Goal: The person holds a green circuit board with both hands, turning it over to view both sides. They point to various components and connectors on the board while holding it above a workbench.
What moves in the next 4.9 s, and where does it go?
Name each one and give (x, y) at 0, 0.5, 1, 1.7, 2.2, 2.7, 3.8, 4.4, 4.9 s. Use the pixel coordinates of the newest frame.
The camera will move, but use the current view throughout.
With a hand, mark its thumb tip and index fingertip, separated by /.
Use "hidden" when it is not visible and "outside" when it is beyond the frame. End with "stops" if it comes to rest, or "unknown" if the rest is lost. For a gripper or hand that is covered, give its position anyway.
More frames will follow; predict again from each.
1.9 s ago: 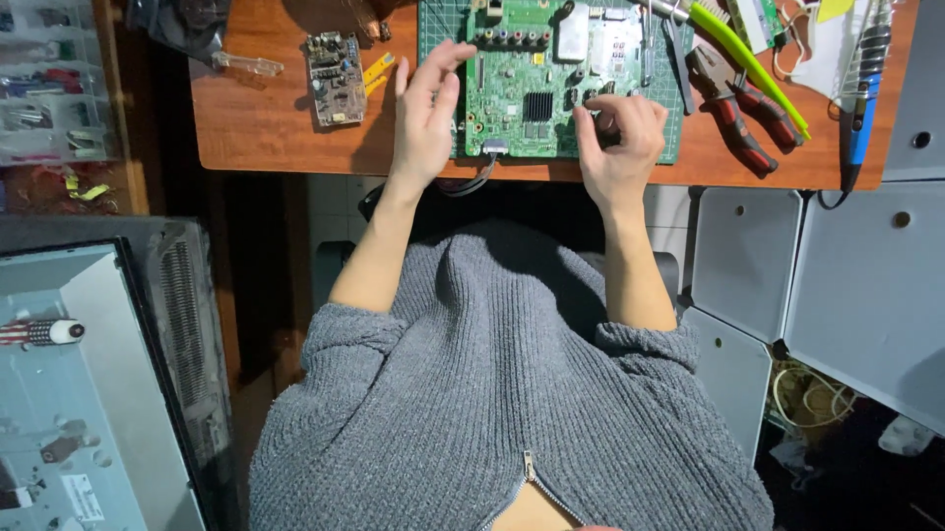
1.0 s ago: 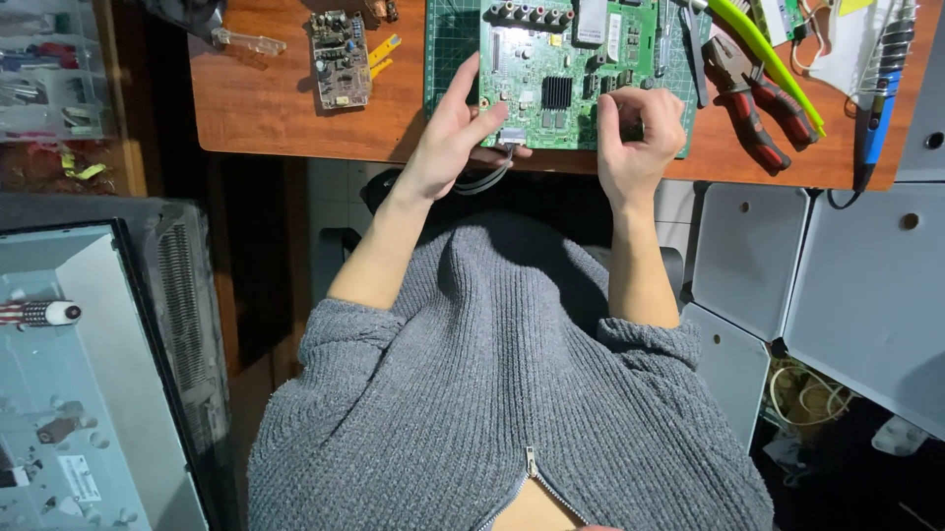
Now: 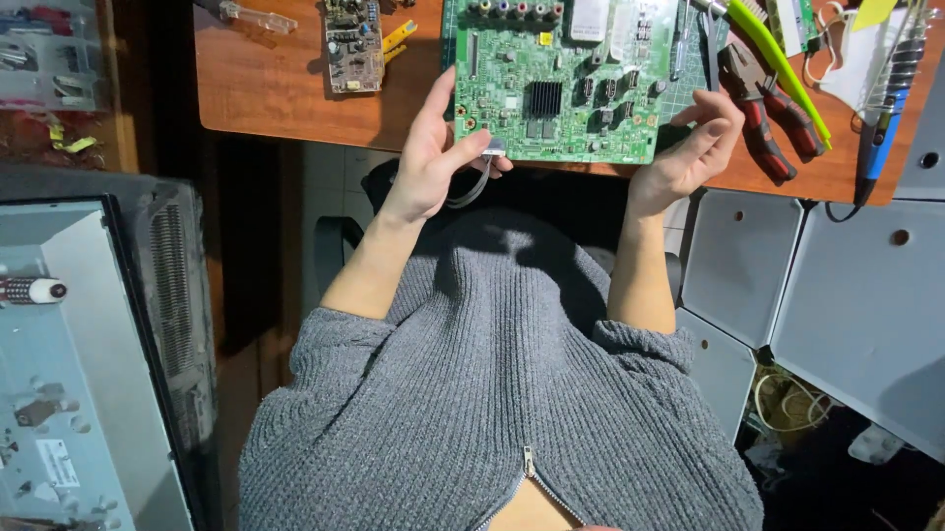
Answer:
large green circuit board: (561, 66) (560, 53) (556, 53) (552, 53) (563, 66) (574, 79) (574, 102) (586, 114) (603, 129)
left hand: (486, 134)/(457, 66) (475, 127)/(446, 57) (471, 126)/(437, 57) (480, 145)/(437, 61) (505, 177)/(462, 81) (490, 169)/(462, 84) (477, 122)/(468, 73) (494, 163)/(495, 161) (506, 193)/(523, 161)
right hand: (721, 129)/(691, 100) (712, 130)/(667, 119) (680, 131)/(659, 158) (661, 132)/(632, 187) (619, 130)/(625, 175) (678, 149)/(633, 164) (670, 146)/(655, 119) (656, 120)/(675, 105) (634, 112)/(658, 113)

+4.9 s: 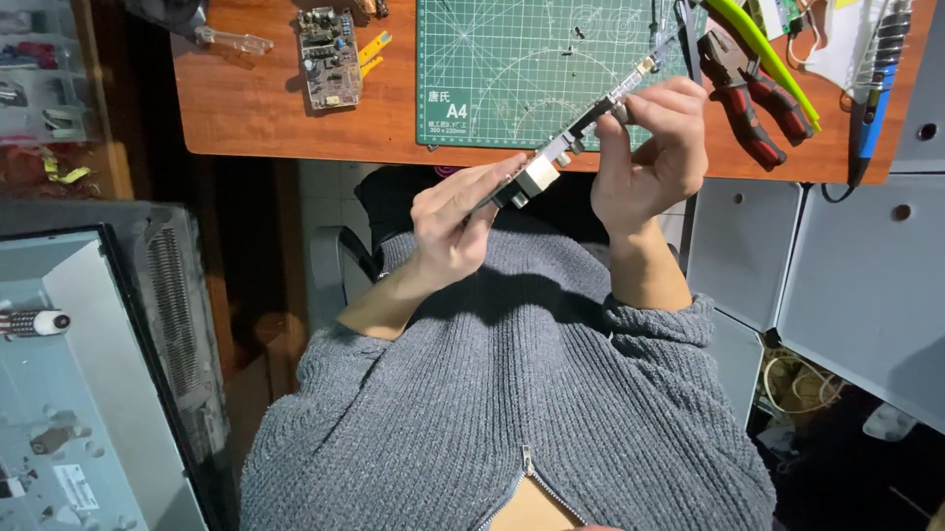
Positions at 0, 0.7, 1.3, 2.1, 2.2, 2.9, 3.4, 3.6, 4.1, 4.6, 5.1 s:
large green circuit board: (579, 130) (572, 118) (546, 105) (578, 124) (580, 125) (507, 83) (533, 94) (534, 96) (523, 111) (527, 121) (525, 122)
left hand: (488, 199)/(500, 168) (494, 207)/(509, 169) (478, 167)/(476, 158) (482, 213)/(485, 181) (483, 213)/(486, 183) (435, 124)/(432, 109) (455, 122)/(447, 99) (462, 131)/(439, 92) (482, 158)/(455, 117) (505, 172)/(481, 112) (511, 174)/(498, 114)
right hand: (607, 112)/(631, 112) (613, 95)/(619, 92) (665, 66)/(687, 38) (586, 121)/(615, 90) (587, 122)/(617, 91) (653, 87)/(664, 44) (646, 91)/(649, 132) (645, 92)/(647, 132) (607, 100)/(603, 98) (530, 108)/(537, 106) (536, 103)/(532, 108)

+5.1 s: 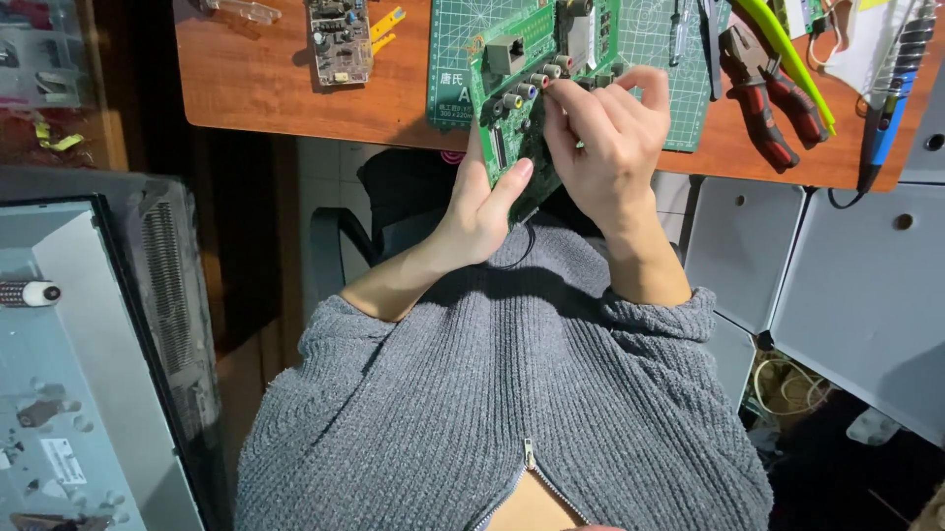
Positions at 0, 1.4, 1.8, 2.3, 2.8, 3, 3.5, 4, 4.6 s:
large green circuit board: (543, 103) (557, 104) (558, 98) (554, 90) (557, 95) (558, 96) (557, 98) (559, 94) (554, 81)
left hand: (525, 157)/(514, 94) (548, 164)/(533, 91) (537, 154)/(521, 82) (494, 132)/(462, 83) (497, 140)/(479, 88) (497, 142)/(482, 88) (495, 141)/(458, 105) (495, 137)/(475, 91) (491, 134)/(473, 80)
right hand: (557, 83)/(552, 89) (588, 93)/(587, 130) (584, 94)/(570, 108) (546, 144)/(554, 73) (531, 156)/(537, 83) (534, 153)/(547, 84) (529, 156)/(539, 72) (531, 153)/(543, 81) (526, 182)/(523, 96)

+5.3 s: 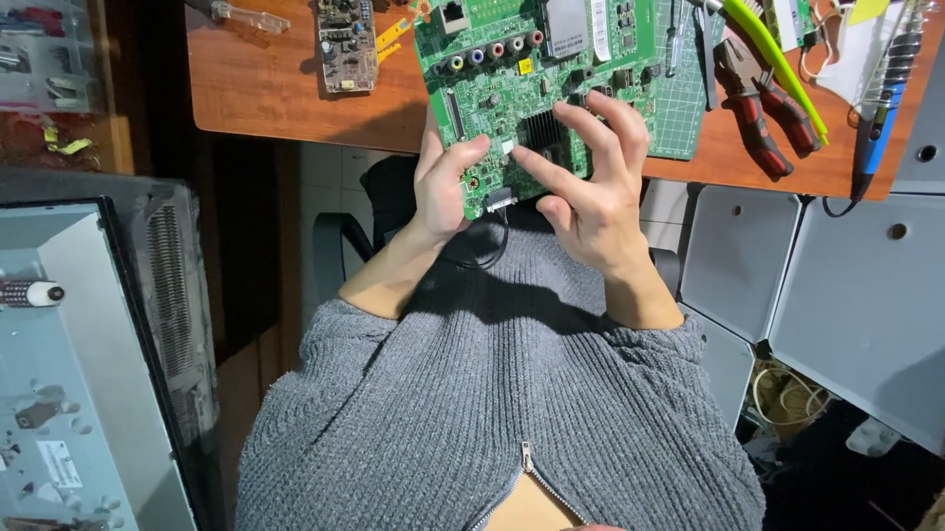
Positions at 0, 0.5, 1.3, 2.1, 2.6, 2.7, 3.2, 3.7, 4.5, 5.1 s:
large green circuit board: (540, 86) (537, 74) (531, 72) (532, 74) (572, 48) (572, 49) (563, 45) (541, 51) (528, 49) (524, 46)
left hand: (477, 136)/(457, 85) (465, 126)/(445, 74) (451, 112)/(437, 80) (462, 111)/(435, 69) (481, 245)/(479, 218) (533, 290)/(551, 252) (543, 167)/(540, 140) (526, 138)/(501, 174) (488, 137)/(460, 144) (495, 134)/(491, 188)
right hand: (545, 207)/(512, 149) (577, 211)/(554, 123) (633, 125)/(666, 66) (604, 141)/(602, 171) (630, 137)/(611, 146) (636, 135)/(617, 149) (626, 129)/(609, 159) (644, 128)/(600, 118) (642, 157)/(598, 144) (648, 150)/(597, 139)

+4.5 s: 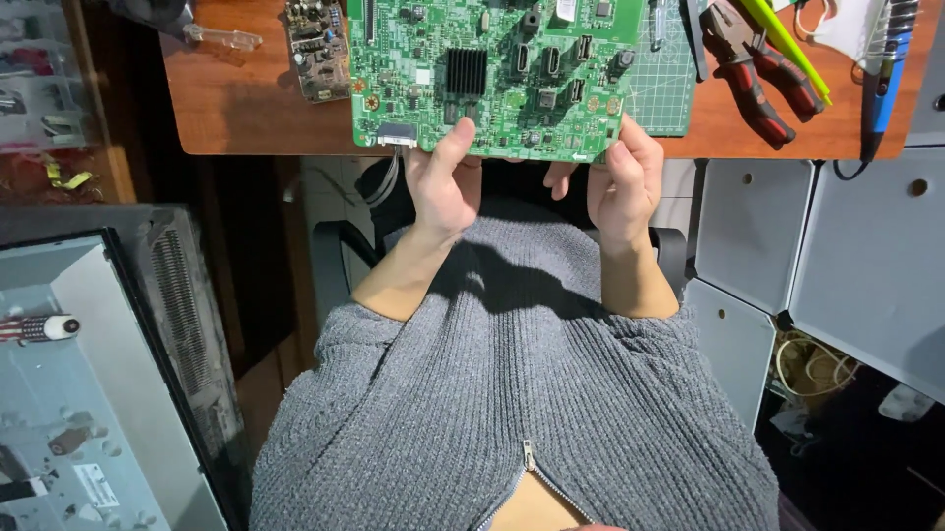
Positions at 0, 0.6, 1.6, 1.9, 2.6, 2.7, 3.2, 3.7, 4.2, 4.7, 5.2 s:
large green circuit board: (492, 41) (486, 38) (475, 45) (471, 54) (479, 52) (481, 52) (481, 68) (485, 79) (489, 82) (483, 72) (474, 76)
left hand: (464, 135)/(438, 144) (468, 132)/(471, 187) (470, 165)/(478, 172) (491, 151)/(500, 153) (481, 150)/(484, 161) (481, 148)/(466, 183) (484, 159)/(455, 199) (495, 181)/(491, 193) (489, 166)/(463, 199) (480, 158)/(451, 206) (478, 171)/(480, 160)
right hand: (617, 144)/(572, 134) (626, 135)/(573, 127) (609, 133)/(585, 141) (603, 127)/(586, 137) (602, 96)/(598, 93) (608, 93)/(610, 72) (607, 98)/(612, 69) (601, 105)/(617, 80) (615, 103)/(611, 87) (616, 97)/(596, 95) (622, 85)/(627, 71)

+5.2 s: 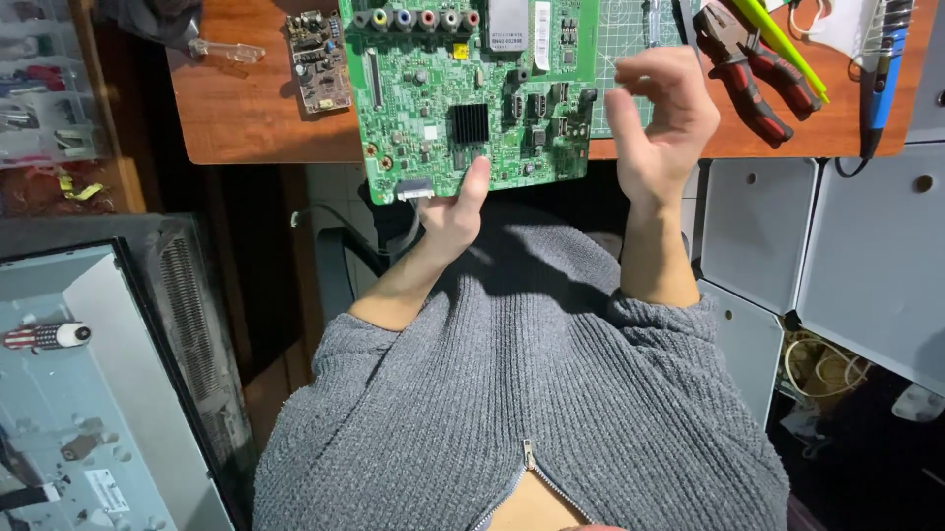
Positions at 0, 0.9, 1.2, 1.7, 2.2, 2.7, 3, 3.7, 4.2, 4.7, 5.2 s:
left hand: (479, 174)/(480, 163) (458, 186)/(485, 158) (457, 176)/(478, 156) (479, 176)/(459, 209) (477, 173)/(438, 216) (483, 191)/(479, 162) (470, 183)/(476, 174) (481, 177)/(456, 210) (479, 173)/(462, 205) (479, 168)/(459, 206) (478, 164)/(462, 200)
right hand: (616, 85)/(620, 71) (546, 67)/(564, 50) (550, 43)/(553, 53) (563, 40)/(566, 55) (594, 39)/(576, 66) (547, 70)/(562, 66) (567, 60)/(567, 72) (568, 66)/(570, 76) stops

